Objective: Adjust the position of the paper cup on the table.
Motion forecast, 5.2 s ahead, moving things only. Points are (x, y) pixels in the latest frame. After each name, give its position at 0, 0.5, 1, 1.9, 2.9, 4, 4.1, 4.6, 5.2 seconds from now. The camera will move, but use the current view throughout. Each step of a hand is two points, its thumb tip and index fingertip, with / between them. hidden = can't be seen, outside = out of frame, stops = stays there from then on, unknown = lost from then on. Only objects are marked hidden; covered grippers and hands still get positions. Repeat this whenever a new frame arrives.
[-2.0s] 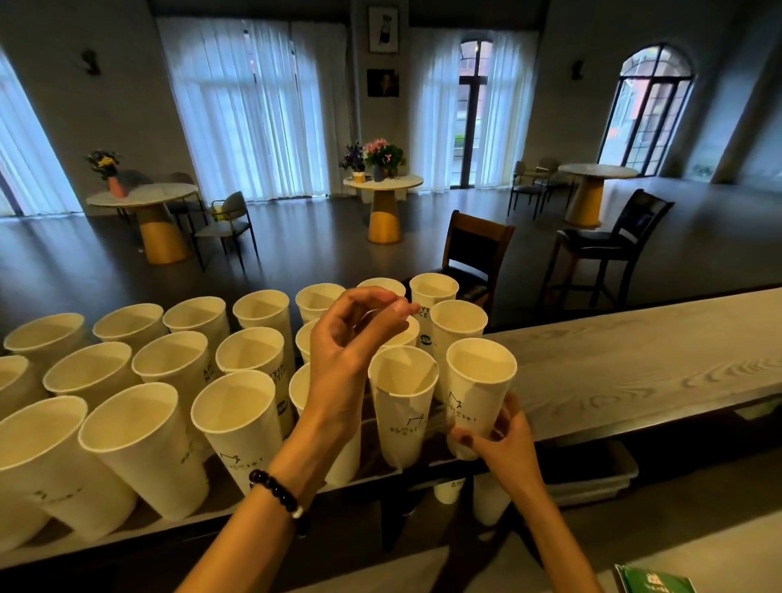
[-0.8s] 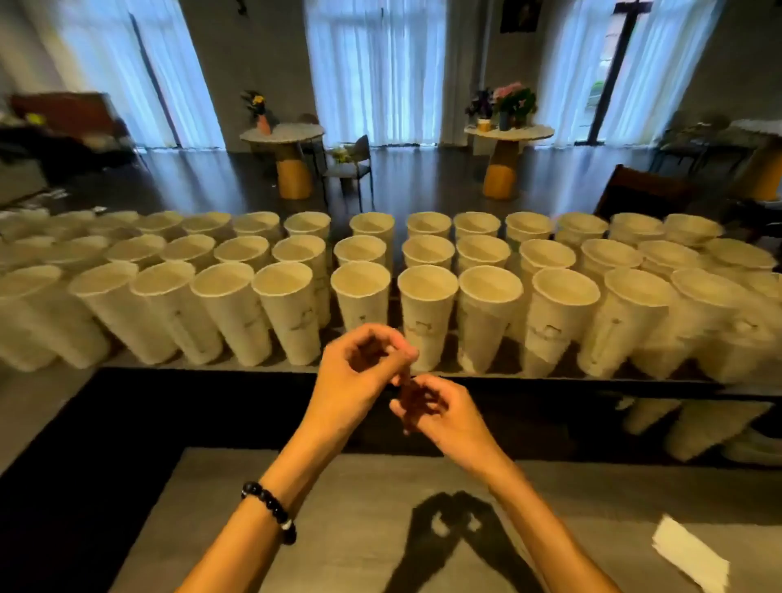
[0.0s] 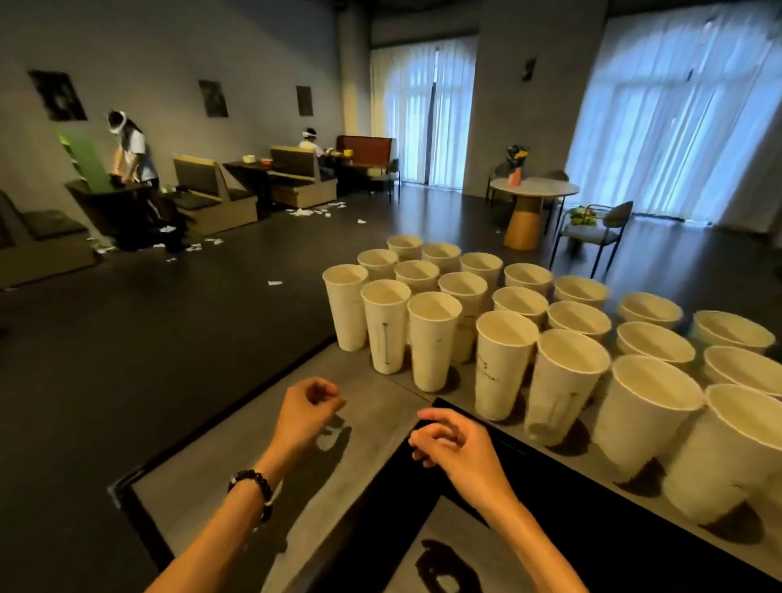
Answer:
left hand: (344, 400)/(340, 396) (358, 353)/(333, 331) (361, 342)/(341, 333) (357, 346)/(339, 337) (351, 357)/(337, 334) (352, 358)/(337, 336) (353, 358)/(337, 337) (353, 355)/(339, 340) (313, 321)/(315, 305)
right hand: (413, 436)/(416, 416) (363, 371)/(390, 359) (366, 357)/(385, 357) (368, 359)/(389, 354) (389, 392)/(409, 386) (411, 378)/(445, 371) (408, 378)/(444, 371) (411, 380)/(443, 371) (407, 362)/(413, 374)

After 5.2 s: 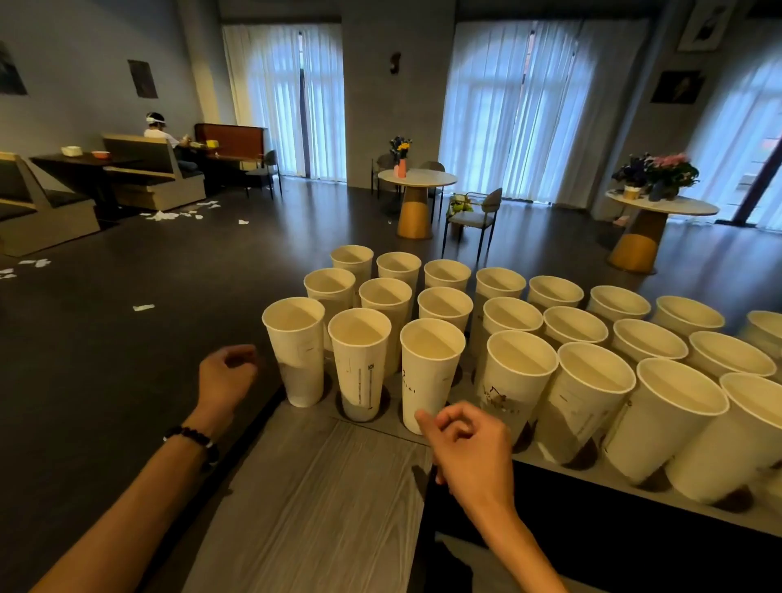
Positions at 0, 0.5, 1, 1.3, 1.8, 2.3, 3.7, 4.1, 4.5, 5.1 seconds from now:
left hand: (255, 375)/(252, 352) (303, 261)/(293, 280) (320, 279)/(307, 281) (312, 282)/(304, 285) (314, 278)/(307, 280) (407, 278)/(401, 277) (408, 291)/(392, 285) (473, 331)/(461, 325) (533, 353)/(521, 338) (514, 384)/(515, 375)
right hand: (421, 418)/(433, 432) (400, 272)/(403, 275) (390, 277)/(394, 277) (402, 276)/(406, 275) (434, 263)/(438, 264) (459, 291)/(471, 295) (450, 291)/(470, 291) (494, 278)/(511, 289) (542, 310)/(545, 309) (528, 311)/(528, 308)

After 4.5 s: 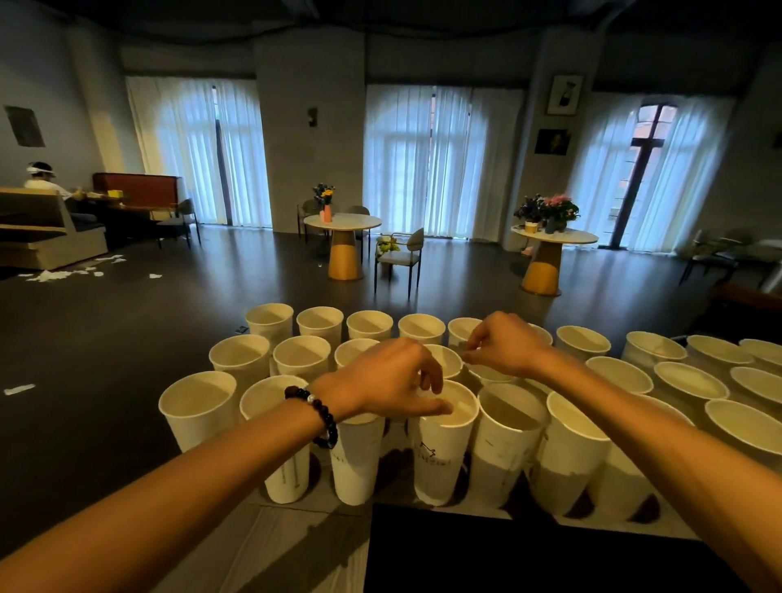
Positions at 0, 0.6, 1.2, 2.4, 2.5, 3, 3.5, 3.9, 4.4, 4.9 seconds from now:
white paper cup: (442, 443) (436, 445) (430, 446) stops
left hand: (452, 404)/(441, 388) (440, 438)/(440, 427) (427, 439)/(435, 425) (462, 412)/(453, 390) (481, 403)/(475, 383) (513, 445)/(512, 436) (500, 442)/(501, 437) (504, 446)/(508, 440) (495, 448)/(499, 439) (507, 445)/(506, 417)
right hand: (459, 355)/(463, 353) (446, 358)/(446, 354) (443, 379)/(436, 369) (460, 363)/(450, 345) (490, 353)/(483, 343) (543, 367)/(535, 358) (506, 382)/(488, 365) (498, 383)/(484, 370) (498, 384)/(483, 370) (509, 384)/(489, 363)

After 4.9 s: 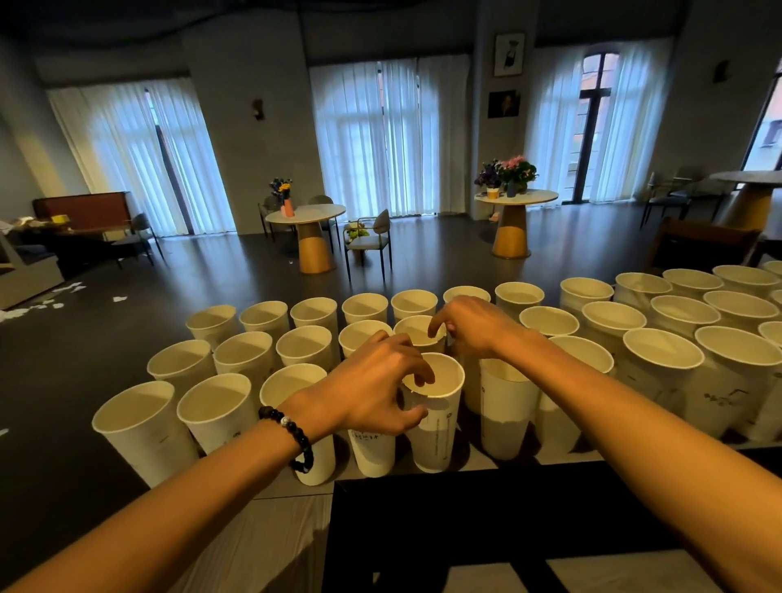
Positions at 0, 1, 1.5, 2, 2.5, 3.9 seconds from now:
white paper cup: (433, 413) (461, 414) stops
white paper cup: (507, 406) (507, 406) (508, 402) (507, 403) (512, 403) (562, 403)
left hand: (434, 402)/(436, 377) (518, 396)/(522, 372) (508, 394)/(511, 383) (509, 395)/(509, 383) (513, 400)/(514, 375) (639, 362)/(621, 332)
right hand: (447, 347)/(427, 330) (546, 321)/(535, 313) (507, 333)/(491, 324) (503, 338)/(492, 334) (503, 337)/(484, 322) (697, 399)/(703, 391)

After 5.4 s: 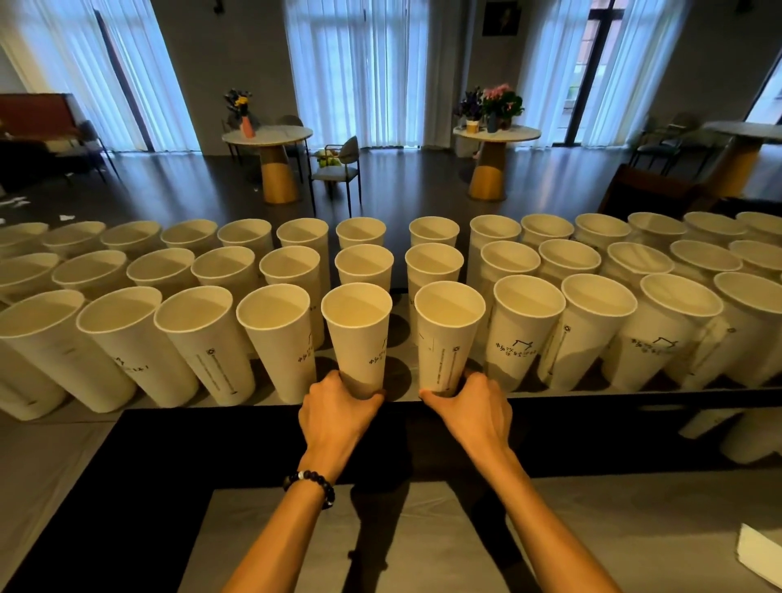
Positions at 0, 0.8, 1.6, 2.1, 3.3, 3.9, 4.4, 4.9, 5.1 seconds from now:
white paper cup: (359, 339) (358, 340) (293, 347) (293, 347) (293, 347) (293, 347) hidden hidden hidden
left hand: (385, 389)/(351, 376) (386, 391)/(354, 382) (462, 416)/(456, 418) (544, 384)/(486, 367) (530, 388)/(489, 372) (673, 417)/(613, 378) (656, 387)/(613, 367) (652, 389)/(609, 367) (652, 392)/(607, 369)
right hand: (423, 392)/(456, 377) (417, 389)/(450, 371) (516, 415)/(518, 396) (573, 390)/(599, 364) (561, 388)/(582, 364) (688, 406)/(707, 402) (687, 380)/(719, 368) (689, 381)/(718, 370) (693, 383)/(716, 375)

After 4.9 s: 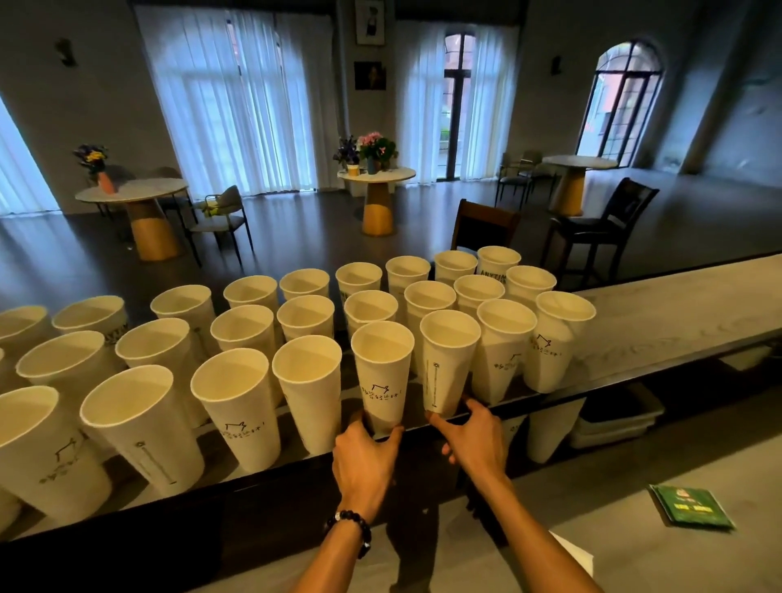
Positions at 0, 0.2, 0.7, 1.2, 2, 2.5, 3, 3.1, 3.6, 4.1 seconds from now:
white paper cup: (500, 350) (500, 350) (500, 350) (500, 350) (494, 350) (492, 351) (490, 351) (488, 352) stops
left hand: (402, 428)/(371, 411) (405, 430)/(372, 413) (405, 437)/(362, 431) (531, 406)/(479, 387) (519, 397)/(491, 386) stops
right hand: (432, 413)/(464, 395) (435, 415)/(461, 400) (457, 422)/(474, 397) (546, 395)/(583, 376) (530, 385)/(550, 361) (532, 391)/(553, 364) (544, 391)/(558, 370) (544, 390)/(558, 368) (534, 382)/(553, 365) (533, 381)/(554, 363)

